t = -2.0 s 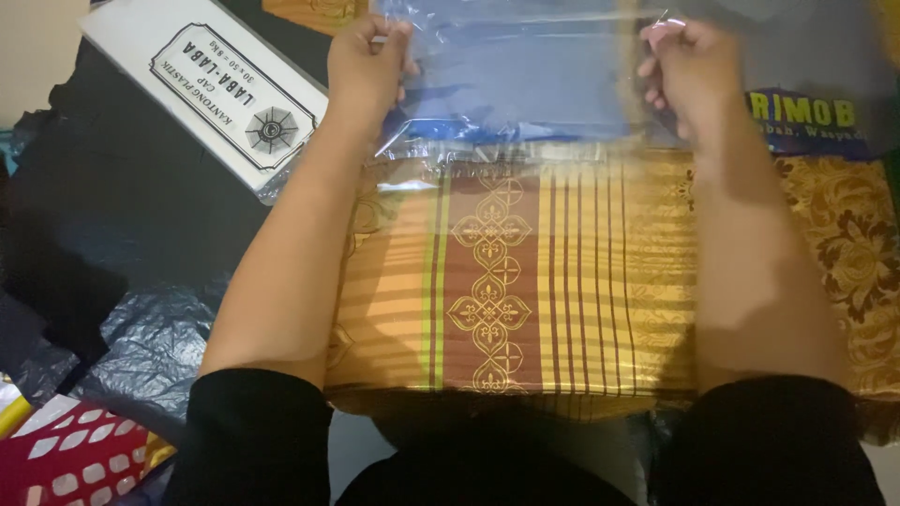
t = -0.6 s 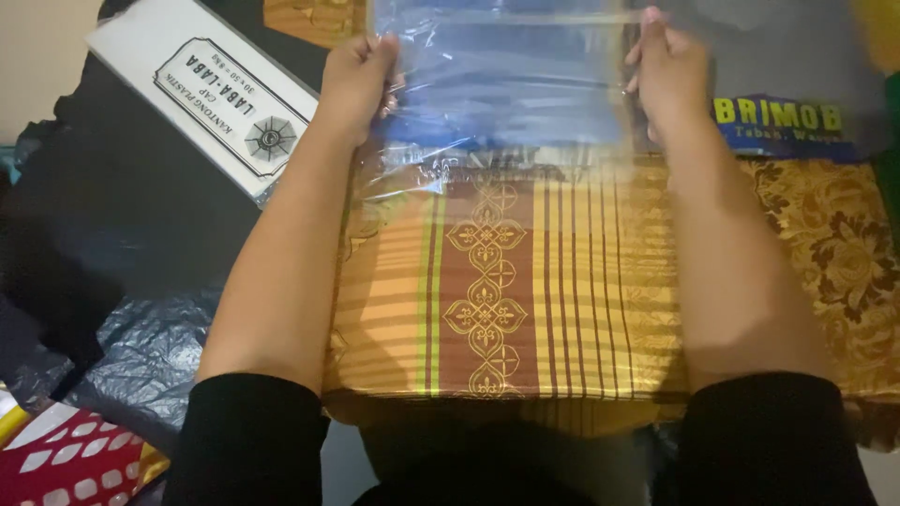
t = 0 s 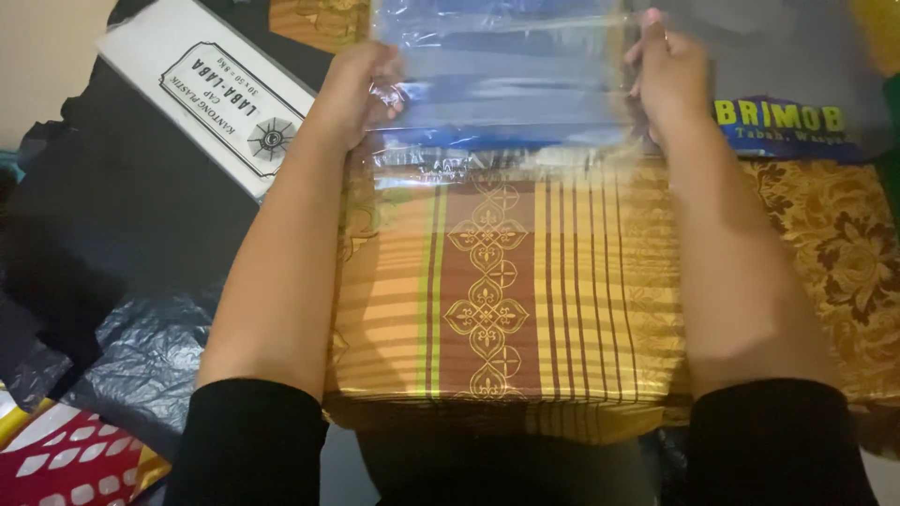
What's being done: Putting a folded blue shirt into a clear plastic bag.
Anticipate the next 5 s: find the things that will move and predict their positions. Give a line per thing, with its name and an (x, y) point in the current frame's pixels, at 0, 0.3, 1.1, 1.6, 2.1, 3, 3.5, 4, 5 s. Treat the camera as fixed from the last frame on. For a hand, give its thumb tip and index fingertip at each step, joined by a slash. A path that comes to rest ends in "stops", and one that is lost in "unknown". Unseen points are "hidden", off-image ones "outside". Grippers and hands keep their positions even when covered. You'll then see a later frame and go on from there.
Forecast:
clear plastic bag: (512, 87) (508, 90) (508, 85) (510, 79) (516, 79) (517, 87) (515, 91) (514, 96) (523, 102)
left hand: (386, 55)/(397, 59) (396, 59)/(397, 62) (393, 53)/(399, 43) (387, 42)/(389, 40) (393, 37)/(386, 39) (400, 38)/(395, 58) (403, 52)/(406, 49) (405, 59)/(405, 57) (409, 60)/(413, 62)
right hand: (653, 17)/(630, 61) (679, 10)/(629, 58) (646, 45)/(630, 33) (650, 32)/(644, 31) (660, 30)/(646, 32) (653, 31)/(643, 38) (640, 36)/(633, 30) (648, 36)/(643, 24) (669, 29)/(655, 48)

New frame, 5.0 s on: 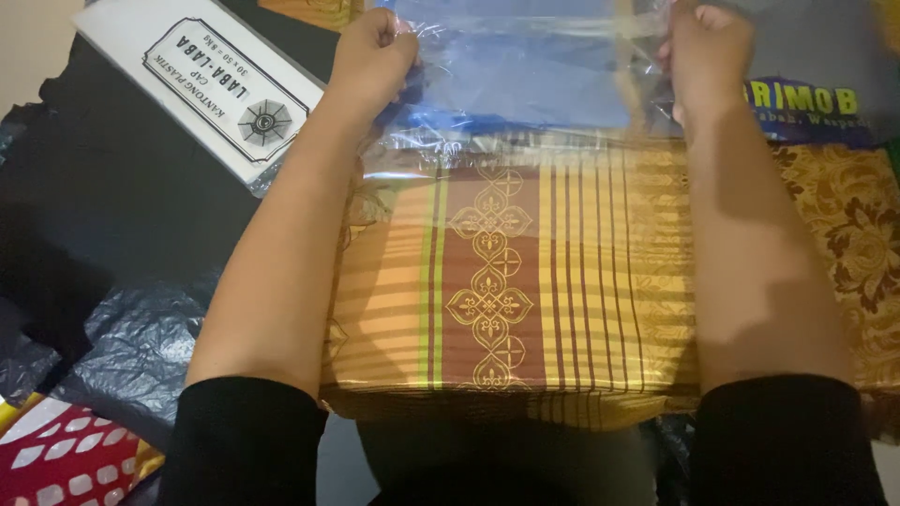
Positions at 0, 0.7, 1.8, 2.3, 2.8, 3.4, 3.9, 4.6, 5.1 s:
left hand: (407, 42)/(412, 44) (410, 34)/(409, 46) (409, 54)/(415, 53) (409, 56)/(412, 56) (388, 25)/(398, 22) (403, 38)/(411, 48) (408, 42)/(418, 39) (404, 17)/(416, 29) (404, 36)/(409, 48)
right hand: (679, 11)/(663, 30) outside (679, 5)/(671, 8) (679, 10)/(670, 20) (675, 2)/(657, 9) outside/(662, 11) (676, 13)/(657, 20) (655, 14)/(639, 17) (661, 21)/(646, 15)

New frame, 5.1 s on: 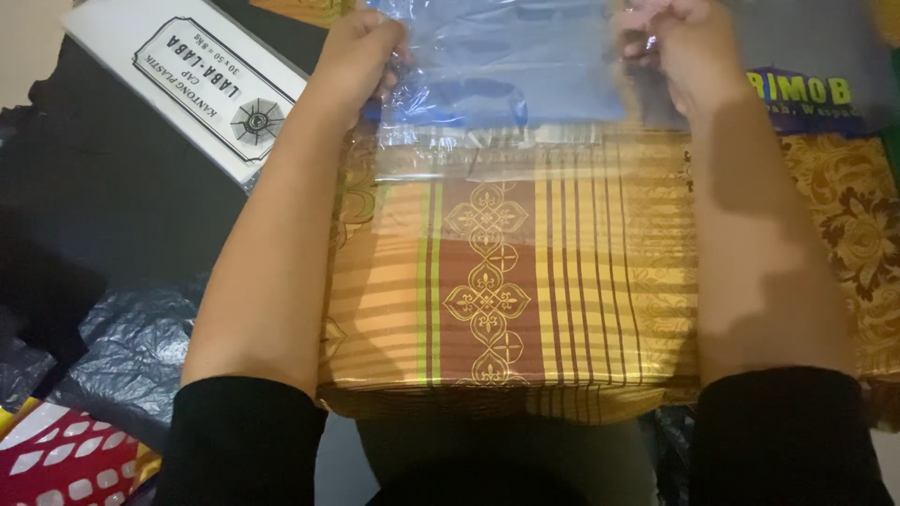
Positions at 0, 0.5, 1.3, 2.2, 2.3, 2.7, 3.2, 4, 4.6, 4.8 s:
clear plastic bag: (517, 79) (521, 77) (524, 77) (526, 100) (526, 100) (525, 96) (513, 102) (508, 96) (505, 92) (516, 95)
left hand: (396, 36)/(402, 49) (396, 32)/(404, 43) (418, 32)/(403, 44) outside/(389, 11) outside/(399, 8) (387, 26)/(392, 26) outside/(384, 32) outside/(378, 25) (388, 16)/(377, 14) (394, 19)/(379, 23)
right hand: (654, 14)/(638, 9) outside/(651, 1) outside outside outside outside outside/(658, 10) outside/(660, 35) outside outside/(647, 16)

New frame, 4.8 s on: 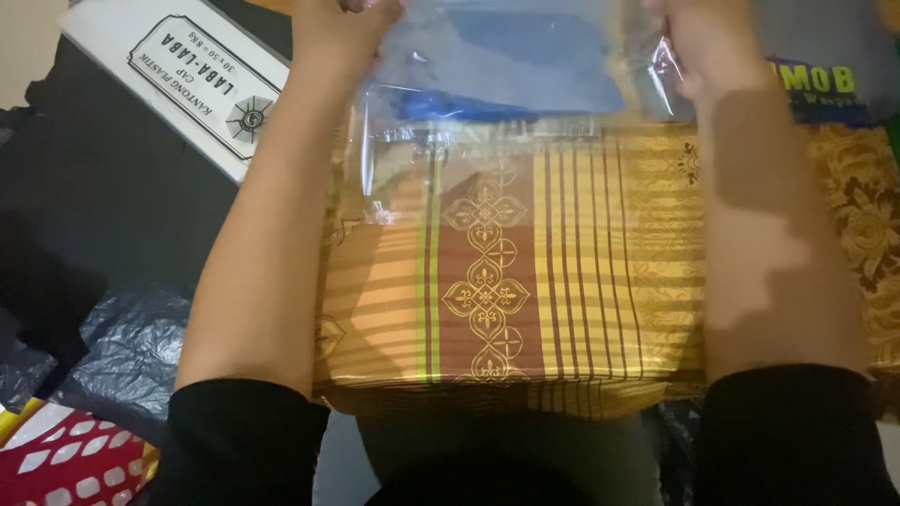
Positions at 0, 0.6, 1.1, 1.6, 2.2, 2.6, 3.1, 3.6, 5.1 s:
clear plastic bag: (517, 84) (521, 90) (519, 92) (518, 91) (517, 84) (508, 77) (493, 49) (506, 38) (502, 58)
left hand: (394, 7)/(378, 11) (411, 11)/(393, 9) (413, 13)/(399, 13) (409, 4)/(398, 13) (398, 23)/(405, 26) (397, 15)/(387, 35) (380, 16)/(381, 22) outside/(387, 14) (400, 11)/(385, 24)
right hand: outside/(653, 1) outside/(639, 7) outside/(639, 8) outside/(647, 34) outside/(641, 22) (642, 7)/outside (633, 18)/(615, 20) outside outside

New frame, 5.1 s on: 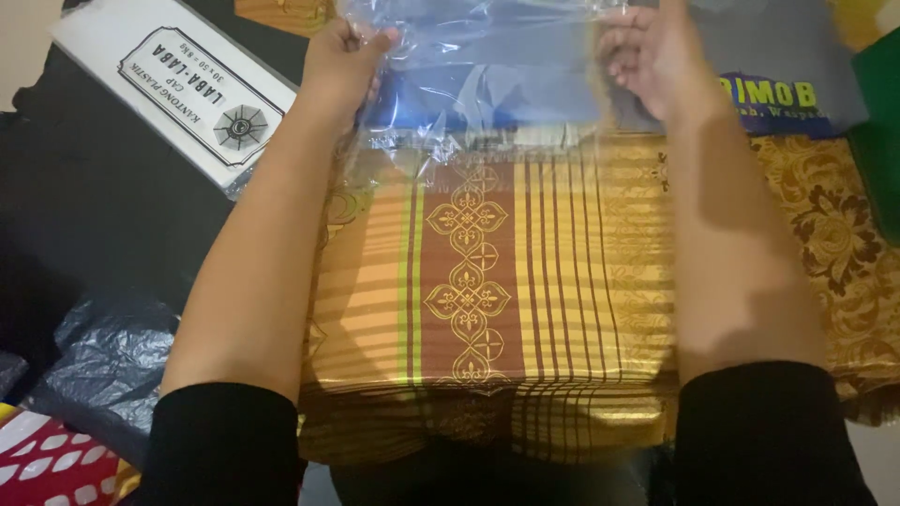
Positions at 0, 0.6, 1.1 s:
left hand: (390, 37)/(375, 48) (379, 35)/(384, 31) (384, 31)/(381, 41)
right hand: outside/(602, 16) (631, 15)/(618, 36) (629, 19)/(615, 42)

